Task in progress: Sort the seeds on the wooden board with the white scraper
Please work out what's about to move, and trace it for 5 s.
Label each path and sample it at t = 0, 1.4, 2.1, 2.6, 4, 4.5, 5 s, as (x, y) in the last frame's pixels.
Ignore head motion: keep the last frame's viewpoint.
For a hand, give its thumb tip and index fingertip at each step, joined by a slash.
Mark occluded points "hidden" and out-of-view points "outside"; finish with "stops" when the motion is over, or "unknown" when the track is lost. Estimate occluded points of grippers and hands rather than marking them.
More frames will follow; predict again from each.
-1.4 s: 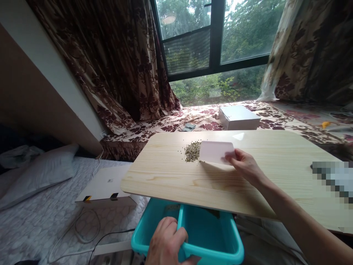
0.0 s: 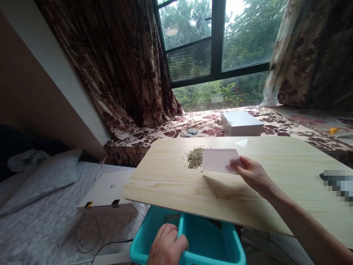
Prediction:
white plastic scraper: (221, 160) (222, 162) (218, 161) (221, 164) (217, 171) (225, 186) (232, 160)
teal two-compartment bin: (186, 239) (187, 240) (186, 241) (187, 240) (187, 240) (187, 242) (197, 244)
left hand: (198, 262)/(181, 250) (193, 258)/(183, 251) (197, 262)/(183, 251) (194, 263)/(184, 250) (191, 257)/(184, 251) (194, 261)/(185, 252) outside/(193, 255)
right hand: (229, 162)/(229, 164) (231, 164)/(231, 167) (226, 162)/(226, 164) (230, 165)/(229, 167) (225, 172)/(224, 173) (238, 190)/(234, 187) (240, 164)/(241, 162)

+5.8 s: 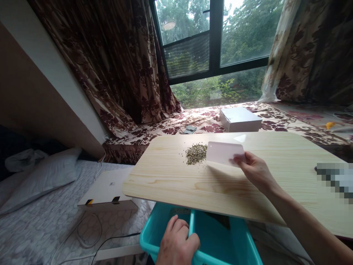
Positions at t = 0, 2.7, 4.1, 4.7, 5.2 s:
white plastic scraper: (226, 154) (218, 158) (222, 158) stops
teal two-compartment bin: (197, 238) (185, 233) stops
left hand: (208, 257)/(193, 248) (189, 245)/(180, 246) (183, 237)/(181, 243) (194, 248)/(181, 244) (187, 239)/(180, 243)
right hand: (232, 157)/(232, 156) (226, 160)/(226, 161) (231, 163)/(230, 163) stops

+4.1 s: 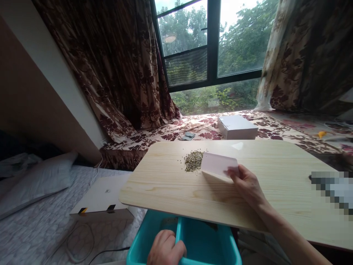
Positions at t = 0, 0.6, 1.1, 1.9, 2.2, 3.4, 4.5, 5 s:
white plastic scraper: (220, 166) (219, 166) (219, 167) (215, 182) (218, 203) (214, 165) (221, 190) (221, 160)
teal two-compartment bin: (183, 243) (183, 243) (182, 242) (182, 245) (183, 245) (190, 245) (187, 245) (194, 245)
left hand: (180, 249)/(178, 256) (192, 261)/(179, 257) (185, 251)/(177, 256) (196, 264)/(181, 254) (195, 264)/(180, 255) outside/(185, 257) outside/(184, 254) (187, 249)/(190, 257)
right hand: (228, 170)/(227, 171) (227, 171)/(227, 171) (228, 171)/(227, 171) (225, 184)/(222, 183) (230, 201)/(226, 199) (220, 167)/(221, 168) (233, 187)/(229, 187) (227, 162)/(228, 163)

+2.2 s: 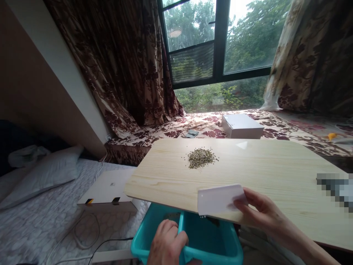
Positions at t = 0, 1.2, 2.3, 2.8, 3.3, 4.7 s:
white plastic scraper: (222, 199) (219, 162) (226, 187) (226, 158) (227, 157) (224, 159)
teal two-compartment bin: (186, 237) (193, 237) (190, 237) (197, 238) (196, 238) (192, 233)
left hand: (197, 255)/(184, 245) outside/(188, 247) (202, 261)/(187, 245) (190, 240)/(192, 248) (200, 245)/(191, 250) (184, 235)/(188, 244)
right hand: (234, 197)/(230, 195) (225, 165)/(225, 165) (238, 184)/(233, 184) (232, 160)/(233, 160) stops

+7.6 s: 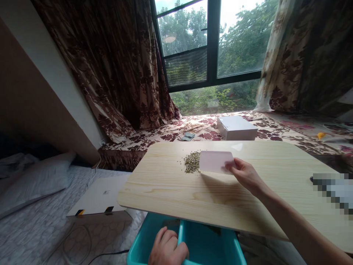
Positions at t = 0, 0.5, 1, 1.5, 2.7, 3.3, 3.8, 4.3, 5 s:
white plastic scraper: (217, 163) (214, 162) (214, 165) (214, 166) (214, 167) (216, 170) (218, 172) (212, 187) (213, 170)
teal two-compartment bin: (184, 244) (184, 244) (185, 248) (185, 247) (185, 252) (185, 244) (185, 244) (185, 245) (186, 247)
right hand: (223, 163)/(223, 164) (221, 163)/(221, 164) (221, 165)/(222, 165) (221, 167)/(220, 167) (220, 167)/(221, 168) (223, 170)/(223, 173) (226, 172)/(224, 174) (222, 187)/(219, 188) (219, 170)/(220, 171)

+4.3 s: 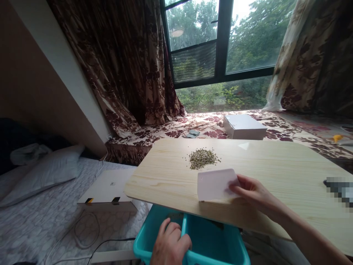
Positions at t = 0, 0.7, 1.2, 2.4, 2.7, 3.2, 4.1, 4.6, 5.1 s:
white plastic scraper: (218, 185) (219, 169) (220, 187) (223, 173) (221, 204) (219, 160) (217, 168) (213, 199) (219, 162)
teal two-compartment bin: (189, 239) (189, 241) (189, 240) (225, 249) (225, 249) (220, 246) (212, 241) (208, 241) (204, 242)
left hand: (201, 263)/(185, 250) (201, 264)/(186, 252) (203, 264)/(187, 250) (222, 257)/(222, 262) (219, 255)/(220, 262) unknown
right hand: (229, 185)/(226, 186) (226, 168)/(226, 169) (231, 185)/(228, 187) (231, 175)/(230, 176) (234, 203)/(229, 203) (227, 161)/(225, 162) (224, 169)/(224, 171) (225, 197)/(222, 198) (225, 165)/(226, 167)

